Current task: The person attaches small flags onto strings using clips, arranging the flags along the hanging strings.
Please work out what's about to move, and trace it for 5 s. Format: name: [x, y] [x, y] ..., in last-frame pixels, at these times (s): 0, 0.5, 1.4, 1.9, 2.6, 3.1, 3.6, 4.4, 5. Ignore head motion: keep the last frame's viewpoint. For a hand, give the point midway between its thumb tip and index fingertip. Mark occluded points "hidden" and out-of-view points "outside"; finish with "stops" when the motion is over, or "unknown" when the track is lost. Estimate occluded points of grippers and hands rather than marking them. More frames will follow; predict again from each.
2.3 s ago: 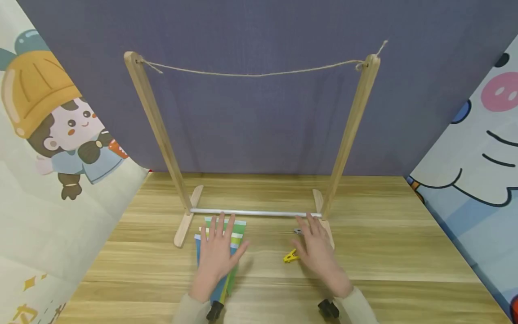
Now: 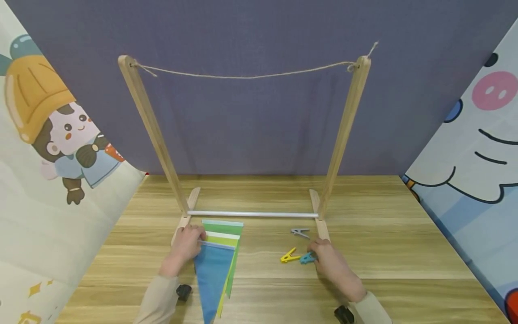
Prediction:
blue triangular flag: [213, 270] [214, 270] [218, 262] [228, 247] [243, 223] [257, 213] [268, 203] [286, 193] [297, 187]
light blue clothespin: [308, 258] [307, 255] [308, 240] [310, 230] [316, 214] [322, 202] [328, 195] [336, 179] [344, 167]
left hand: [202, 245] [206, 245] [205, 236] [215, 224] [230, 204] [242, 192] [252, 184] [268, 172] [278, 162]
right hand: [316, 260] [314, 257] [317, 244] [320, 232] [327, 214] [332, 202] [339, 195] [347, 180] [358, 167]

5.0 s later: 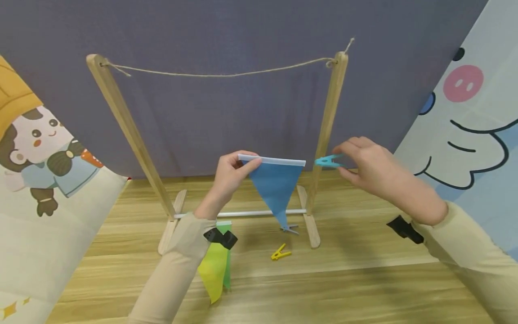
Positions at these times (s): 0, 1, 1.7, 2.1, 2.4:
blue triangular flag: [276, 184] [284, 157] [285, 137] [290, 126] [293, 118]
light blue clothespin: [326, 162] [332, 134] [326, 116] [323, 106] [326, 92]
left hand: [261, 160] [265, 131] [264, 111] [268, 99] [270, 92]
right hand: [340, 162] [348, 135] [344, 116] [341, 105] [345, 90]

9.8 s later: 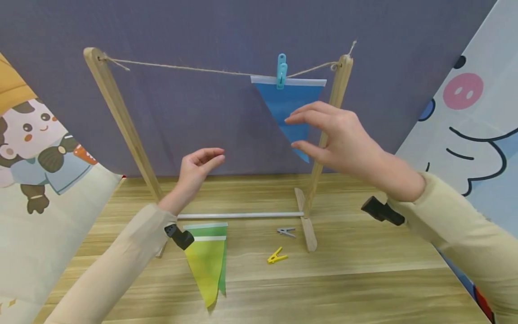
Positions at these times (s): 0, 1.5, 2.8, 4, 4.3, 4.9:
left hand: [225, 155] [214, 182] [203, 206] [198, 222] [196, 225] [192, 228]
right hand: [293, 132] [293, 167] [294, 206] [286, 237] [285, 243] [282, 251]

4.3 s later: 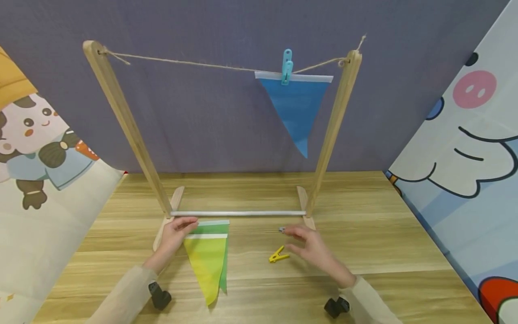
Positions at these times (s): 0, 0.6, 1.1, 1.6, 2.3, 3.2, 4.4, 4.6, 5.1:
yellow triangular flag: [207, 260] [207, 260] [207, 259] [207, 260] [206, 264] [206, 265] [218, 247] [220, 244] [221, 225]
yellow clothespin: [278, 257] [278, 257] [277, 257] [277, 258] [276, 257] [276, 252] [279, 228] [278, 225] [278, 214]
green triangular flag: [211, 229] [211, 229] [211, 229] [211, 229] [211, 229] [211, 229] [211, 255] [214, 248] [214, 248]
left hand: [197, 223] [193, 226] [192, 231] [194, 236] [192, 238] [194, 240] [199, 228] [199, 224] [201, 211]
right hand: [287, 243] [284, 251] [282, 257] [284, 255] [283, 256] [283, 253] [288, 230] [288, 227] [288, 215]

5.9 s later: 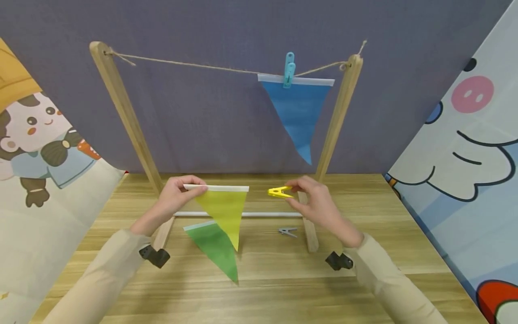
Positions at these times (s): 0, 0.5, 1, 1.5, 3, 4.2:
yellow triangular flag: [227, 209] [229, 195] [231, 183] [233, 177] [238, 146] [236, 124]
yellow clothespin: [279, 192] [280, 178] [277, 168] [276, 159] [279, 124] [271, 88]
left hand: [206, 189] [210, 176] [211, 162] [211, 155] [217, 118] [216, 91]
right hand: [289, 194] [291, 179] [287, 170] [287, 160] [291, 126] [284, 85]

